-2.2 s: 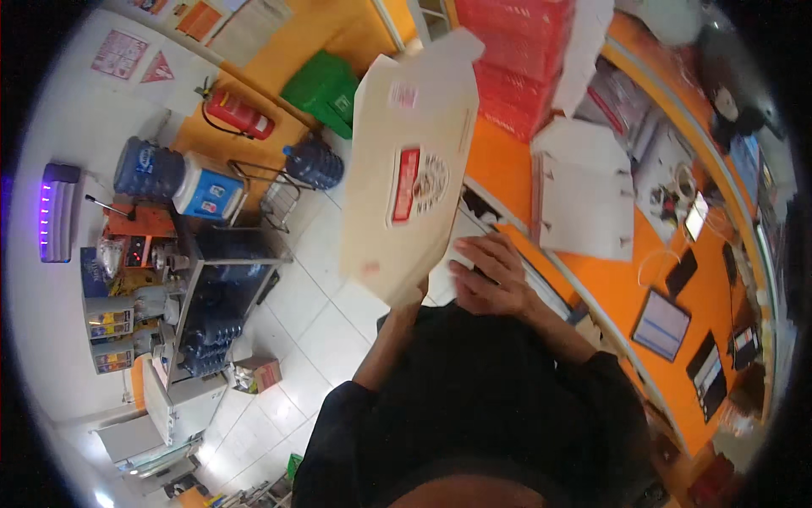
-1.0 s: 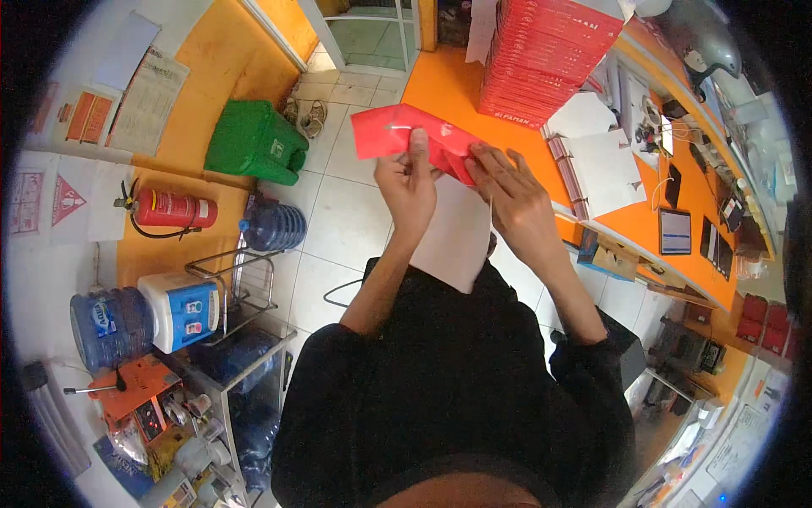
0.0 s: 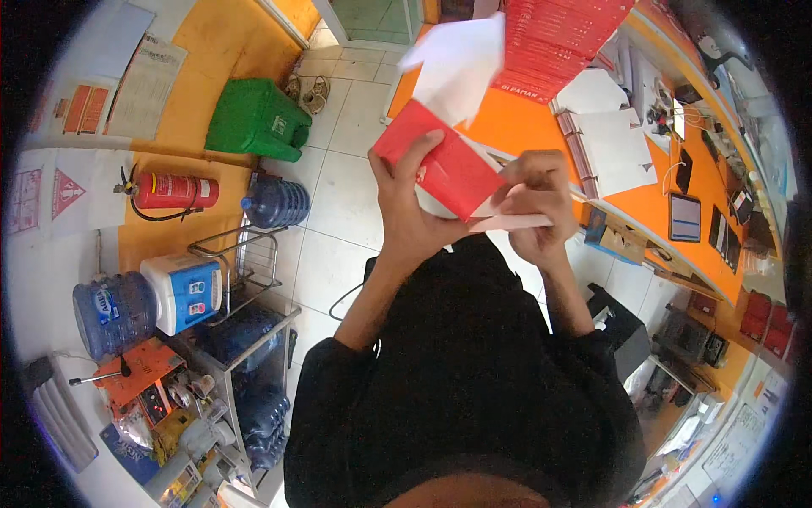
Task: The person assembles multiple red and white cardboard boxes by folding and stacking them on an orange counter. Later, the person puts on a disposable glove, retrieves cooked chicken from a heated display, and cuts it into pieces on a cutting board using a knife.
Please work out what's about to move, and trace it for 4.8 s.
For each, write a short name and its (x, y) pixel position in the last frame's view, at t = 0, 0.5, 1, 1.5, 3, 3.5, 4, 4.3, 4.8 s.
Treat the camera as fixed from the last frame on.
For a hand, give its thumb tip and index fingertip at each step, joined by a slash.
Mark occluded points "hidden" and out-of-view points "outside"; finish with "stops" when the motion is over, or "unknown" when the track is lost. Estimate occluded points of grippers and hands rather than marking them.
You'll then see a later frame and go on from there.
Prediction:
red and white cardboard box: (447, 152) (556, 69) outside outside outside outside hidden hidden hidden
left hand: (485, 216)/(433, 136) (572, 119)/(538, 75) (574, 39)/outside outside outside (593, 52)/(603, 42) (535, 300)/(533, 295) (560, 395)/(561, 388) outside
right hand: (490, 206)/(508, 195) (571, 94)/(589, 67) outside outside outside (658, 96)/(673, 100) (481, 432)/(479, 432) (452, 443)/(446, 440) (460, 466)/(457, 464)

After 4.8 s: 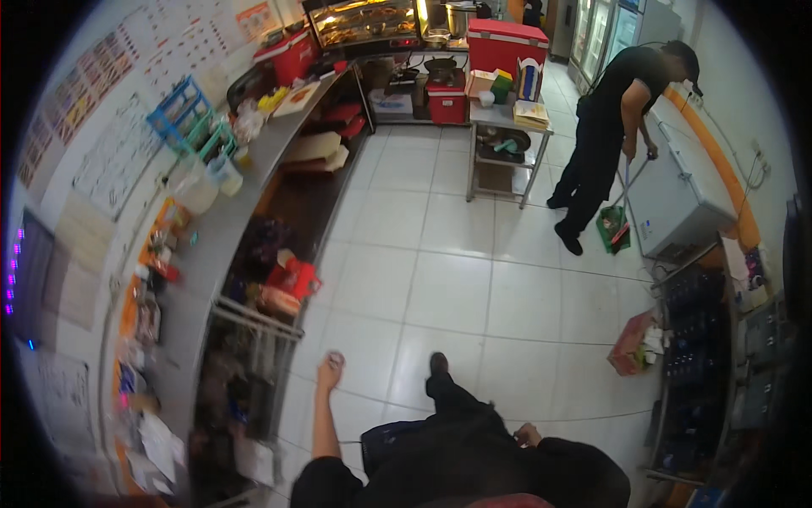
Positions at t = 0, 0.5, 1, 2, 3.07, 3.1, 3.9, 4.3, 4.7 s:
left hand: (357, 363)/(355, 360) (344, 320)/(344, 325) (388, 107)/(387, 108) (455, 43)/(449, 43) (449, 38)/(448, 35) (448, 38)/(447, 35) (448, 37)/(447, 37) (449, 35)/(447, 36) (448, 27)/(446, 28)
right hand: (527, 436)/(532, 439) (445, 181)/(448, 181) (478, 188)/(481, 193) (460, 23)/(462, 24) (450, 38)/(446, 37) (450, 38)/(447, 37) (452, 34)/(452, 34) (453, 34)/(452, 34) (452, 24)/(451, 25)

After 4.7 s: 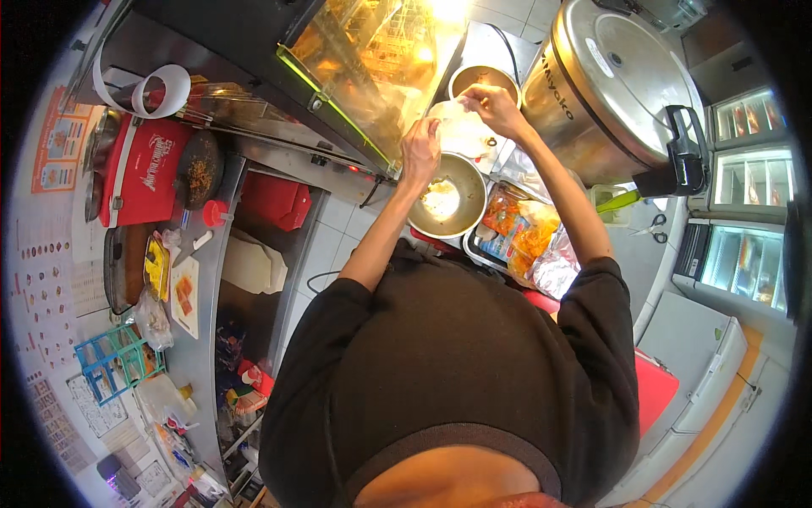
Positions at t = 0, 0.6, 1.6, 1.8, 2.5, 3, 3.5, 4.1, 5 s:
clear disposable plastic glove: (459, 131) (452, 110) (491, 168) (469, 194) (336, 249) (293, 310) (240, 244) (251, 229) (239, 229)
left hand: (441, 124)/(435, 121) (443, 63)/(434, 70) (476, 164)/(479, 170) (465, 199)/(464, 211) (329, 258)/(335, 263) (284, 270)/(294, 272) (253, 251)/(265, 251) (257, 251)/(258, 249) (241, 240)/(236, 242)
right hand: (467, 102)/(463, 101) (492, 79)/(494, 74) (528, 204)/(540, 209) (470, 228)/(483, 228) (313, 288)/(327, 285) (275, 263)/(279, 250) (223, 277)/(227, 269) (240, 251)/(245, 245) (252, 238)/(248, 225)

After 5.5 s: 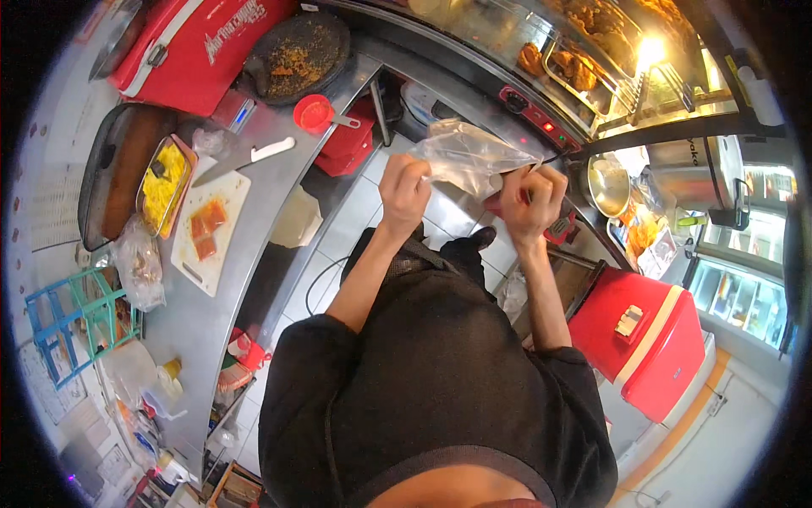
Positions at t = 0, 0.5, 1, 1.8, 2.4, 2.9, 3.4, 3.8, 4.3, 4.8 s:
clear disposable plastic glove: (467, 155) (444, 151) (466, 144) (475, 164) (485, 144) hidden hidden hidden hidden hidden
left hand: (427, 173)/(429, 169) (423, 183)/(412, 172) (423, 152)/(412, 160) (443, 160)/(485, 175) (442, 150)/(469, 103) outside outside unknown
right hand: (510, 176)/(516, 186) (476, 167)/(504, 169) (494, 187)/(489, 182) (524, 212)/(527, 235) (521, 181)/(530, 206) (578, 115)/(578, 97) unknown

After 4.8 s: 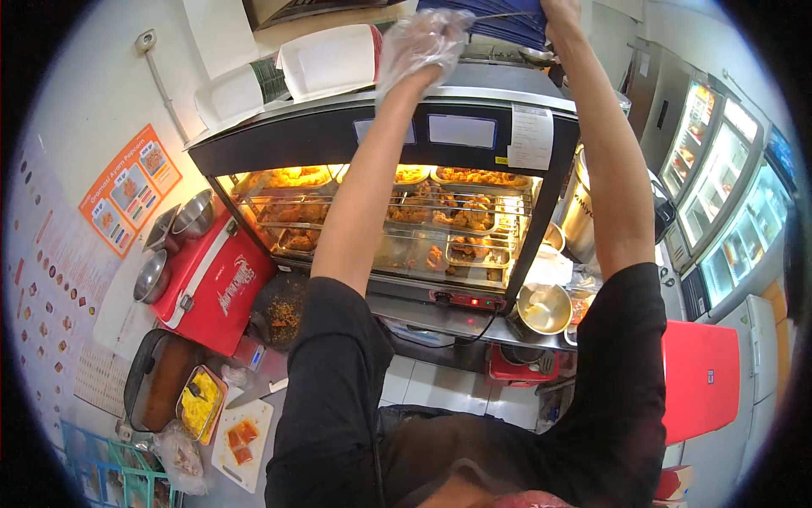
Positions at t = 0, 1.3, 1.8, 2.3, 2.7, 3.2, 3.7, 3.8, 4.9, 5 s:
blue and orange food carton: (497, 13) (522, 9) (321, 384) (259, 487) (237, 506) (245, 506) (244, 506) outside outside outside
pair of red sauce packets: (239, 447) (239, 447) (239, 447) (239, 447) (239, 447) (239, 447) (239, 447) (239, 447) (256, 439) (250, 441)
left hand: (459, 23)/(456, 21) (381, 125)/(371, 100) (327, 395)/(321, 391) (269, 506)/outside outside outside outside outside (254, 430)/(250, 438) (244, 434)/(246, 445)
right hand: outside outside (334, 332)/(327, 321) (280, 504)/(269, 494) outside outside (262, 506)/(256, 499) (258, 500)/(254, 498) (291, 412)/(286, 410) (291, 415)/(287, 412)

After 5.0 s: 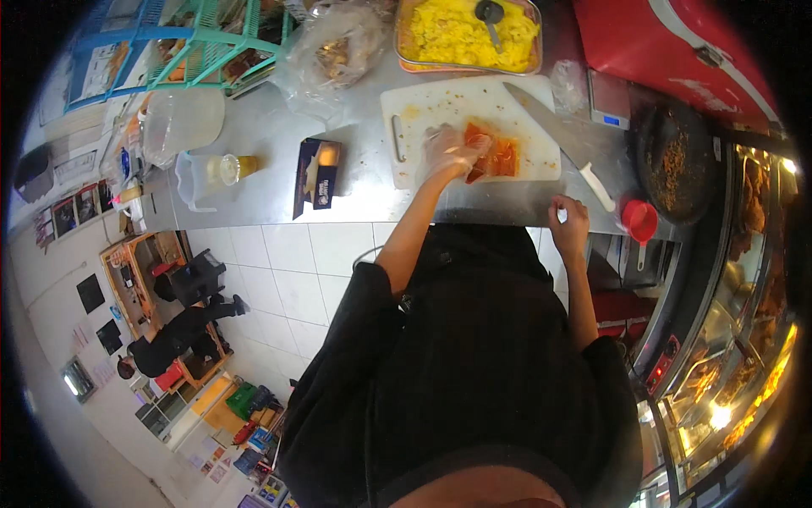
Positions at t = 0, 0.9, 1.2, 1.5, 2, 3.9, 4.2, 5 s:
pair of red sauce packets: (477, 150) (351, 93) stops
red sauce packet: (504, 157) (504, 158) (447, 133) (374, 107) hidden (362, 107) stops
sliding glass display door: (759, 222) (759, 222) (759, 222) (773, 249) (754, 325) (772, 273) (768, 258) (752, 213)
piece of fried chicken: hidden hidden hidden hidden hidden (694, 135) (605, 133) (467, 145)
left hand: (486, 142)/(461, 137) (498, 142)/(491, 121) (456, 129)/(448, 122) (374, 90)/(363, 69) (740, 147)/(734, 144) (683, 140)/(674, 109) (583, 152)/(587, 135) (468, 162)/(450, 138)
right hand: (554, 206)/(557, 201) (524, 244)/(529, 237) (545, 234)/(549, 231) (737, 258)/(753, 274) unknown

